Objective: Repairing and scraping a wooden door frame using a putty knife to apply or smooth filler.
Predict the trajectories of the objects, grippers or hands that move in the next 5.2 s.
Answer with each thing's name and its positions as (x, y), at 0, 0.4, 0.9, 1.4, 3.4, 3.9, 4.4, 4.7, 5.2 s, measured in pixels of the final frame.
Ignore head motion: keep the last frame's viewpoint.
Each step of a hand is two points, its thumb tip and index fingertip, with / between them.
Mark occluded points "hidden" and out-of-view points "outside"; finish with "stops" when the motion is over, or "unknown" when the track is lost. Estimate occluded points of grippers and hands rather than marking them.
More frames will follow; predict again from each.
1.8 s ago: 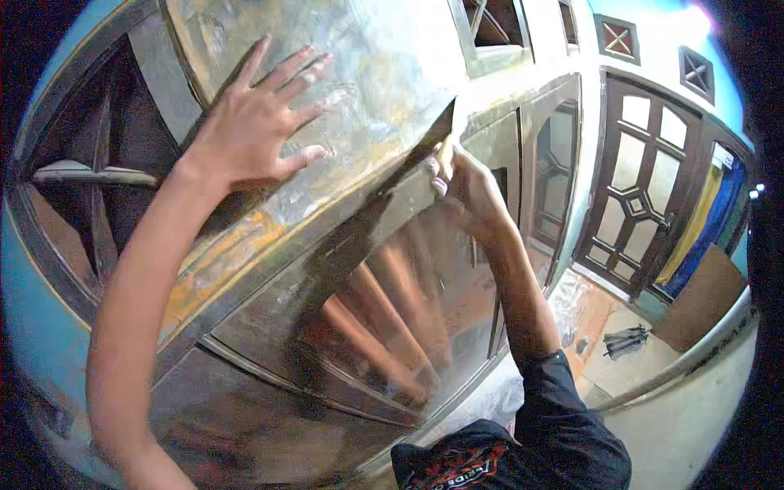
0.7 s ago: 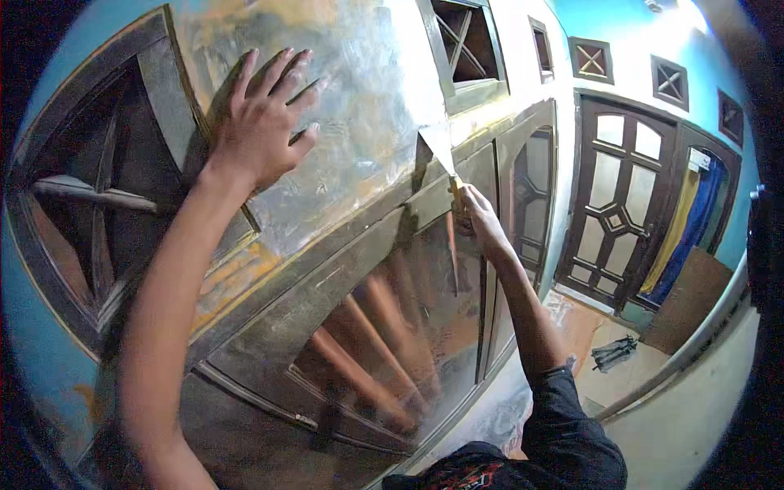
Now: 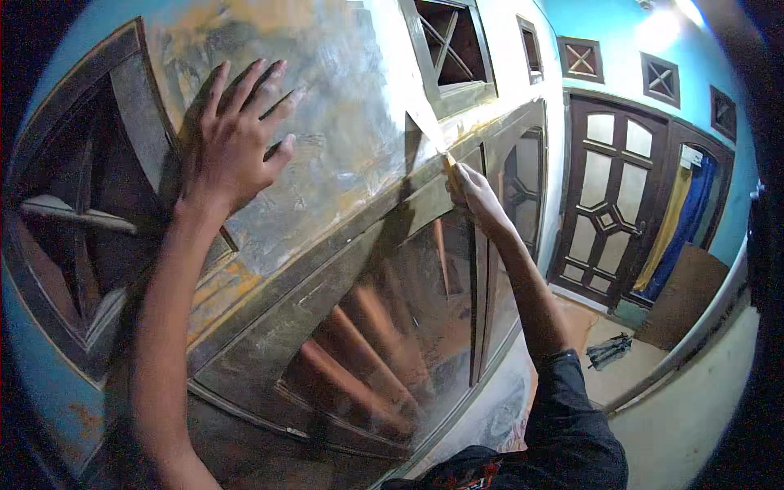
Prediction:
putty knife with yellow handle: (442, 149) (444, 159) (436, 137) (436, 121) outside outside outside (424, 83) (432, 99)
left hand: (283, 134)/(291, 93) (284, 136)/(291, 95) (287, 136)/(293, 97) (290, 135)/(293, 98) (310, 72)/(312, 21) (307, 74)/(306, 23) (293, 59)/(312, 22) (305, 72)/(311, 24) (303, 71)/(313, 21)
right hand: (454, 163)/(440, 173) (456, 168)/(442, 178) (449, 146)/(441, 163) (450, 129)/(446, 149) (406, 5)/(400, 29) outside/(397, 26) outside/(400, 23) (433, 91)/(433, 115) (441, 105)/(438, 131)

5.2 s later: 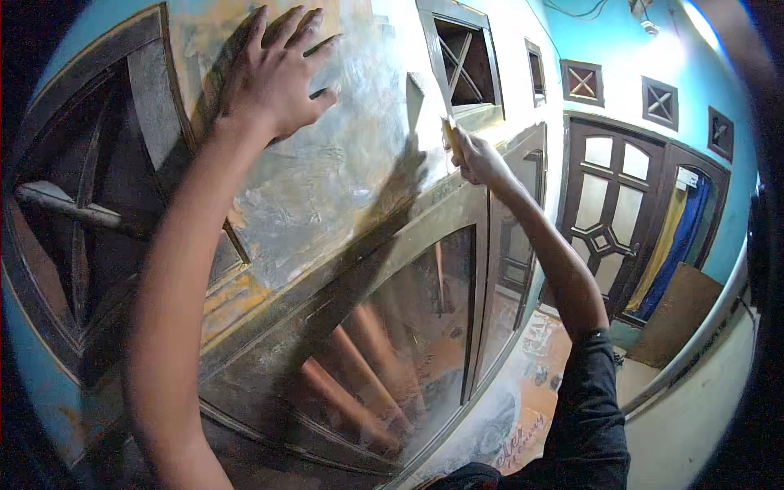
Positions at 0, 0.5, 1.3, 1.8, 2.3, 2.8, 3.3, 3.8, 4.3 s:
putty knife with yellow handle: (445, 119) (449, 79) (436, 60) (453, 132) (451, 135) (432, 64) (441, 138) (423, 82) (433, 118)
left hand: (325, 81)/(339, 31) (345, 88)/(349, 22) (340, 82)/(344, 18) stops
right hand: (454, 126)/(448, 151) (451, 86)/(450, 117) (440, 64)/(433, 93) (471, 137)/(465, 161) (463, 147)/(454, 168) (443, 72)/(433, 97) (451, 149)/(444, 172) (435, 92)/(429, 118) (446, 134)/(441, 150)

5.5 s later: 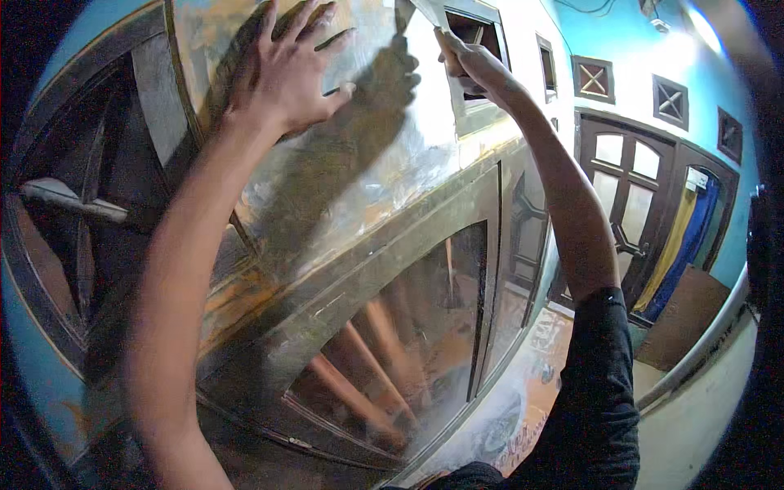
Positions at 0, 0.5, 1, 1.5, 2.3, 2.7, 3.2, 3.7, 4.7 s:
putty knife with yellow handle: (437, 29) (457, 142) (424, 72) (427, 85) (441, 83) (460, 127) (449, 120) (442, 134) (430, 82)
left hand: (344, 91)/(346, 26) (339, 91)/(337, 21) (330, 88)/(324, 14) (322, 82)/(302, 13) (333, 86)/(334, 30) (315, 78)/(324, 21) (283, 83)/(305, 15) (286, 88)/(298, 23) (310, 72)/(319, 13)
right hand: (443, 34)/(442, 66) (467, 152)/(460, 173) (431, 78)/(428, 109) (437, 91)/(432, 123) (450, 94)/(444, 120) (474, 141)/(462, 154) (463, 134)/(452, 151) (457, 145)/(444, 162) (443, 84)/(433, 112)

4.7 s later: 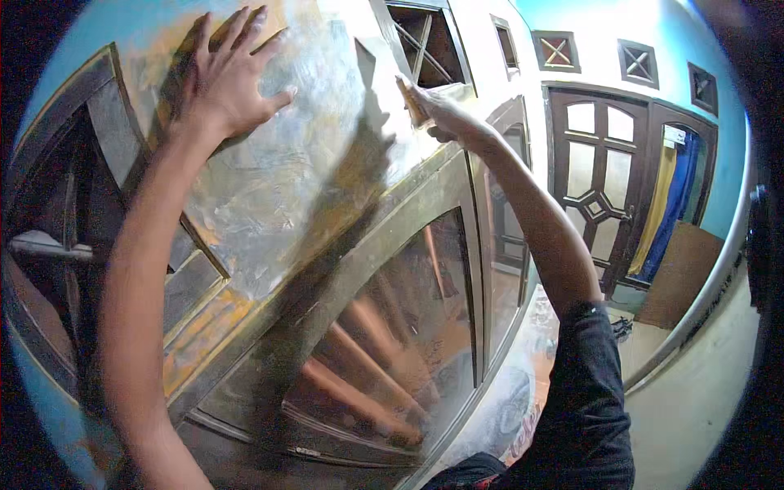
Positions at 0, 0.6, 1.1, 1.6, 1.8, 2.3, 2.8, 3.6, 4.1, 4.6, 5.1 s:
putty knife with yellow handle: (399, 80) (403, 68) (405, 101) (412, 95) (393, 59) (415, 53) (397, 52) (450, 185) (437, 151) (420, 116) (410, 103)
left hand: (281, 83)/(284, 26) (284, 81)/(287, 26) (284, 83)/(290, 27) (295, 94)/(282, 21) (308, 92)/(295, 18) (315, 90)/(296, 24) (290, 81)/(287, 26) (295, 78)/(295, 24) (290, 83)/(287, 31) (284, 80)/(283, 31) unknown
right hand: (412, 80)/(407, 108) (412, 75)/(411, 104) (416, 110)/(413, 135) (424, 104)/(419, 128) (403, 67)/(400, 93) (426, 56)/(425, 82) (405, 54)/(400, 82) (461, 194)/(449, 199) (451, 153)/(442, 176) (436, 128)/(434, 152) (429, 117)/(435, 149)

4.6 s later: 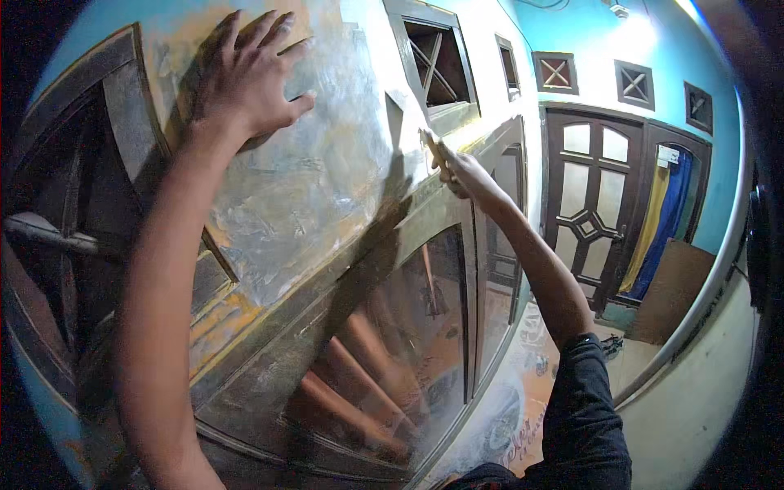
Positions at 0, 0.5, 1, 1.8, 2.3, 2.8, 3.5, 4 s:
putty knife with yellow handle: (425, 132) (417, 119) (433, 148) (419, 119) (425, 104) (413, 93) (422, 104) (403, 83)
right hand: (441, 144)/(436, 168) (435, 133)/(438, 165) (450, 159)/(444, 187) (433, 133)/(429, 161) (432, 115)/(427, 146) (418, 107)/(412, 139) (424, 114)/(423, 144) (413, 91)/(411, 125)

